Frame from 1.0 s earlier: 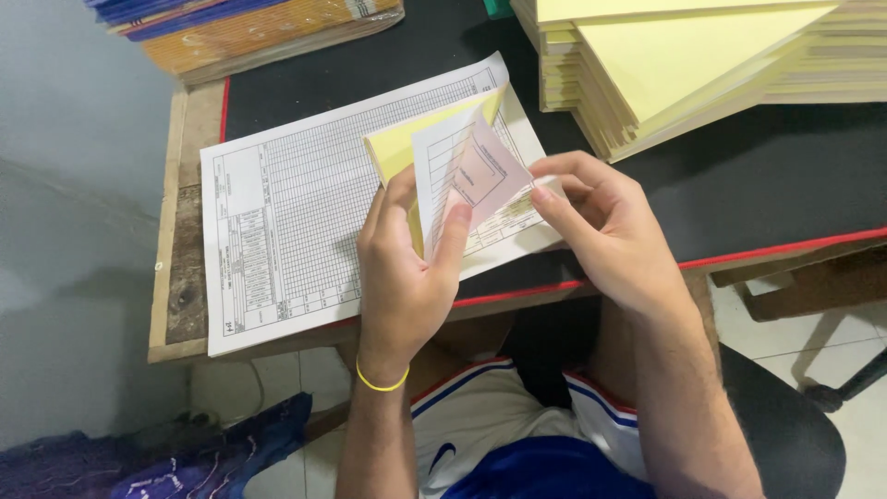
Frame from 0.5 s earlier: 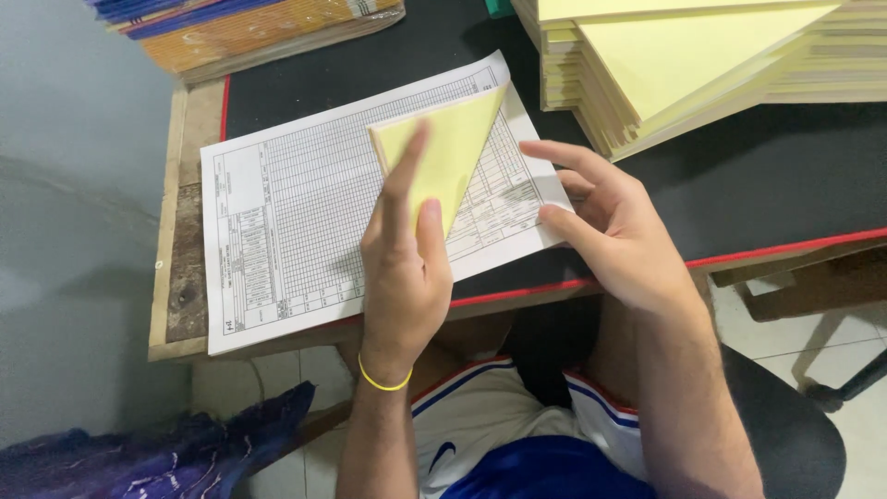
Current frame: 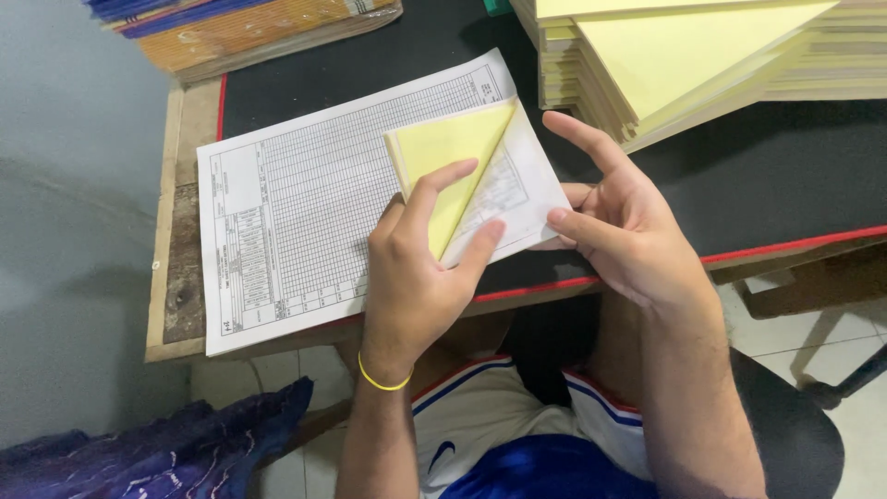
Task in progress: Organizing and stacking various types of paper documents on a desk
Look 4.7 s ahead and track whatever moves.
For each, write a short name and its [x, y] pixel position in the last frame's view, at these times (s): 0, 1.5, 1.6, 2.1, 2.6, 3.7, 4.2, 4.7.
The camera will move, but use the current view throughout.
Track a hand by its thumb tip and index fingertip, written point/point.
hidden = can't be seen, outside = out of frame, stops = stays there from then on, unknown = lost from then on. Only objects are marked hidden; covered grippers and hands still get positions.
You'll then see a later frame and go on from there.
left hand: [496, 226]/[470, 167] [479, 209]/[454, 163] [462, 203]/[446, 164] [481, 217]/[467, 179] [492, 222]/[476, 181] [463, 203]/[447, 217] [472, 206]/[436, 240] [471, 197]/[448, 237]
right hand: [554, 215]/[546, 117] [535, 207]/[511, 189] [539, 212]/[513, 184] [534, 212]/[536, 160] [532, 197]/[530, 147] [530, 196]/[557, 223] [522, 206]/[579, 229] [519, 195]/[572, 220]

